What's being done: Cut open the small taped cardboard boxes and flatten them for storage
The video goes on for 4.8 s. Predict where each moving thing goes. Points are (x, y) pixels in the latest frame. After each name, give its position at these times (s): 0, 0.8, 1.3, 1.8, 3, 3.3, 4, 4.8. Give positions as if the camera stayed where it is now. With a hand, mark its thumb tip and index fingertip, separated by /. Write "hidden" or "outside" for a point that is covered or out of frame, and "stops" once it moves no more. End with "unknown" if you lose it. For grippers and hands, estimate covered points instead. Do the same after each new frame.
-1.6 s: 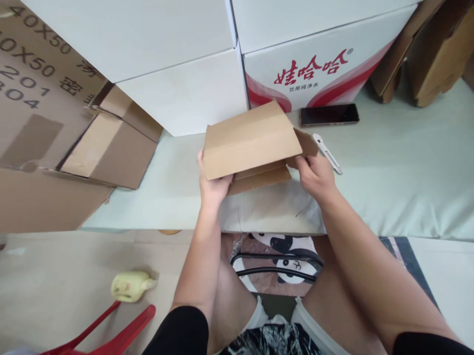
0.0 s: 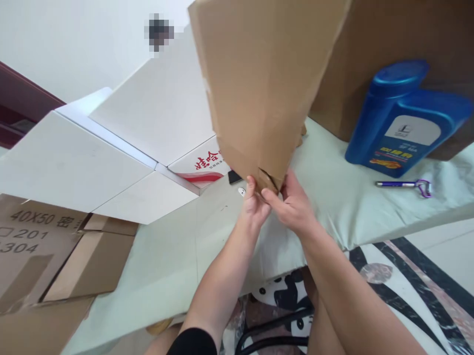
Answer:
small brown cardboard box: (263, 89) (232, 78) (241, 118) (346, 83) (274, 117) (269, 100) (287, 107) hidden
left hand: (252, 169)/(265, 172) (272, 160)/(255, 143) (217, 166)/(211, 157) unknown
right hand: (263, 188)/(265, 165) (255, 194)/(250, 160) (266, 190)/(270, 157) (310, 162)/(317, 141) (283, 175)/(285, 156) (285, 174)/(289, 158) (278, 175)/(280, 164) (207, 241)/(207, 234)

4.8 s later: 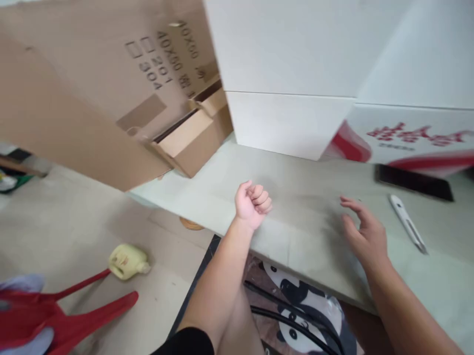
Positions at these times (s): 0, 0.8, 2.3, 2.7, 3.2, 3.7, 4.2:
small brown cardboard box: (189, 140) (183, 143) (267, 190) (271, 194) (277, 196) stops
left hand: (251, 179)/(248, 200) (182, 186)/(185, 199) (250, 181)/(241, 191) (250, 181)/(245, 184) (242, 177)/(241, 186) (236, 179)/(238, 185) (250, 176)/(249, 182)
right hand: (342, 213)/(338, 204) (166, 155)/(166, 151) (285, 213)/(280, 213) (264, 194)/(247, 156) (263, 179)/(255, 160) (259, 173)/(248, 154) unknown

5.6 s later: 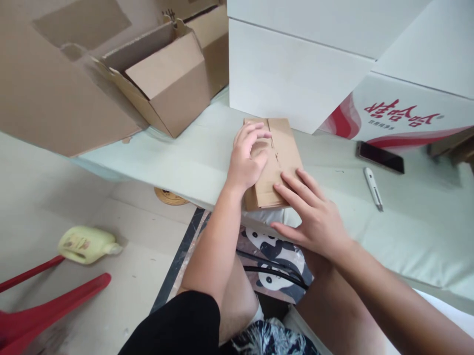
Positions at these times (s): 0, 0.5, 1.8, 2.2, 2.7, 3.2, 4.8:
small brown cardboard box: (271, 163) (302, 158) (321, 177) (332, 179) (356, 187) (353, 186) (356, 186)
white utility knife: (373, 188) (373, 188) (373, 188) (374, 183) outside (447, 183) (419, 189)
left hand: (265, 151)/(271, 139) (280, 140)/(276, 131) (294, 155)/(287, 142) (299, 158)/(293, 147) (322, 173)/(305, 162) (329, 176)/(311, 165) (326, 169)/(312, 157)
right hand: (271, 222)/(273, 187) (325, 196)/(330, 177) (338, 193)/(344, 202) (364, 189)/(374, 188) outside (388, 177)/(400, 184) (402, 195)/(410, 189)

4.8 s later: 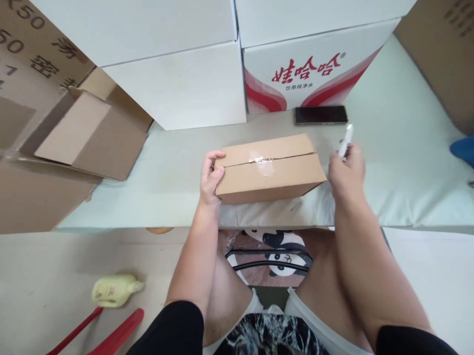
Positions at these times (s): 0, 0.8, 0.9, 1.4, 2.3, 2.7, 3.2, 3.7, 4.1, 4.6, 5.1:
small brown cardboard box: (268, 170) (272, 173) (272, 174) (272, 166) (245, 169) (248, 166) (266, 153) (250, 149) (238, 153) (263, 151) (261, 139)
white utility knife: (345, 142) hidden hidden hidden hidden hidden hidden (310, 164) stops
left hand: (222, 170)/(222, 158) (217, 185)/(236, 178) (221, 193)/(237, 184) (231, 214)/(219, 186) (187, 162)/(198, 161) (187, 157)/(203, 156) (228, 184)/(208, 148) (220, 173)/(203, 148) (218, 171)/(191, 152) (216, 183)/(228, 163) (227, 169)/(207, 150)
right hand: (334, 153)/(341, 144) (330, 169)/(297, 161) (325, 172)/(294, 164) (339, 169)/(316, 156) (279, 181)/(290, 148) (288, 172)/(291, 152) (306, 159)/(304, 158) (287, 163)/(283, 157) (278, 173)/(273, 163) (297, 162)/(292, 154) (295, 162)/(297, 152)

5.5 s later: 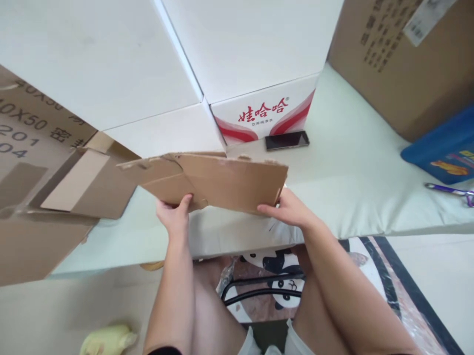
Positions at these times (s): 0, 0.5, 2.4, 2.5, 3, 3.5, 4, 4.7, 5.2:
small brown cardboard box: (215, 181) outside (315, 110) stops
small brown cardboard box: (89, 184) (89, 184) (89, 184) (89, 184) (102, 189) (167, 181) (238, 197) (230, 202) (228, 199)
left hand: (189, 192)/(168, 188) (240, 181)/(235, 171) (202, 209)/(210, 203) (188, 213)/(196, 212) (162, 221)/(163, 228) (198, 273)/(192, 280) (104, 257)/(132, 251) (161, 213)/(177, 217) (178, 207)/(177, 216)
right hand: (258, 206)/(261, 204) (368, 168)/(362, 160) (268, 181)/(272, 183) (231, 179)/(238, 180) (59, 231)/(48, 218) (144, 206)/(155, 204) (255, 221)/(241, 230) (264, 196)/(256, 208) (256, 193)/(245, 192)

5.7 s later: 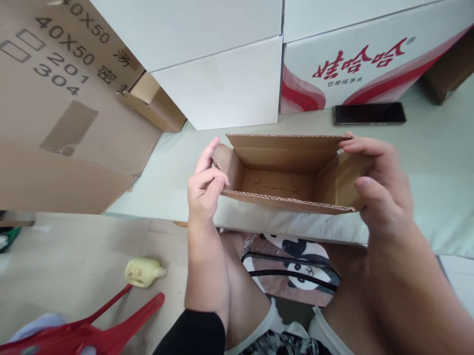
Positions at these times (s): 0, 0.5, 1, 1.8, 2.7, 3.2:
small brown cardboard box: (285, 176) (286, 178) (280, 176) (277, 176) (284, 196) (274, 185)
left hand: (225, 177)/(226, 188) (222, 186)/(220, 185) (216, 178)/(219, 147) (241, 172)/(218, 141) (233, 168)/(244, 172) unknown
right hand: (351, 180)/(342, 151) (328, 200)/(341, 157) (328, 184)/(315, 153) (315, 187)/(327, 149) (336, 161)/(303, 166) (333, 197)/(324, 142)

